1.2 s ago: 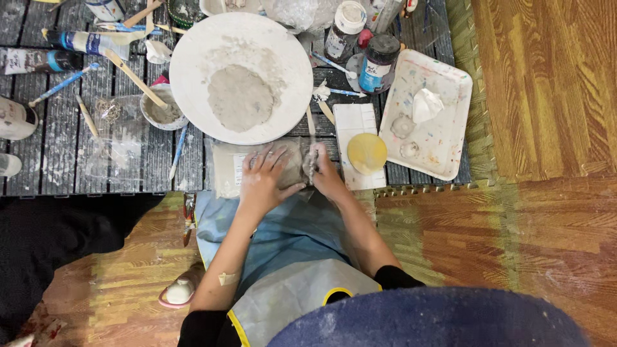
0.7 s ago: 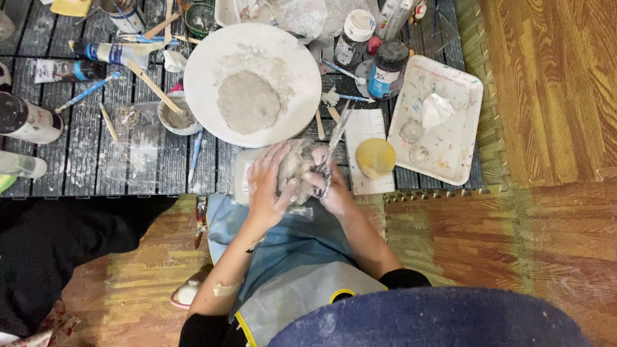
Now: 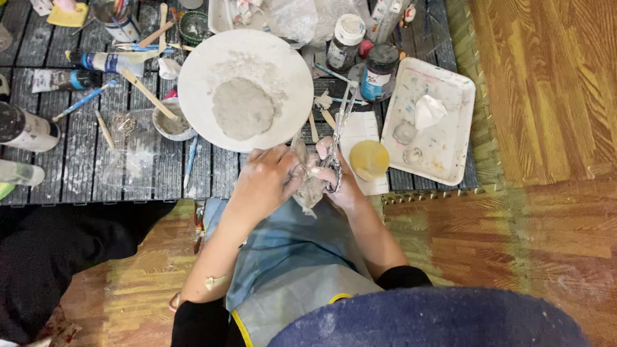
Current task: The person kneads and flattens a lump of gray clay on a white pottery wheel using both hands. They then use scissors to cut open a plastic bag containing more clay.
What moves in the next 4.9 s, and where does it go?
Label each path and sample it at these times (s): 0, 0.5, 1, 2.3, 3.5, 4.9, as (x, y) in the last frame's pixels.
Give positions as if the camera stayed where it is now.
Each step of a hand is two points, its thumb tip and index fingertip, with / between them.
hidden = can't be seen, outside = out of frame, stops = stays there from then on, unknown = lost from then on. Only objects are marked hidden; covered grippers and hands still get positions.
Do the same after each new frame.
plastic bag of gray clay: (305, 179) (304, 178) (305, 181) (308, 176) (301, 172) (300, 167)
metal scissors: (336, 141) (346, 146) (318, 131) (328, 110) (319, 124) hidden
left hand: (302, 177)/(293, 162) (276, 159)/(279, 171) (291, 154)/(285, 164) (299, 138)/(297, 147) (287, 141)/(296, 139) (286, 203)/(281, 165)
right hand: (316, 172)/(324, 153) (329, 170)/(329, 157) (304, 160)/(318, 143) (305, 136)/(314, 123) (305, 149)/(310, 130) (326, 166)/(321, 154)

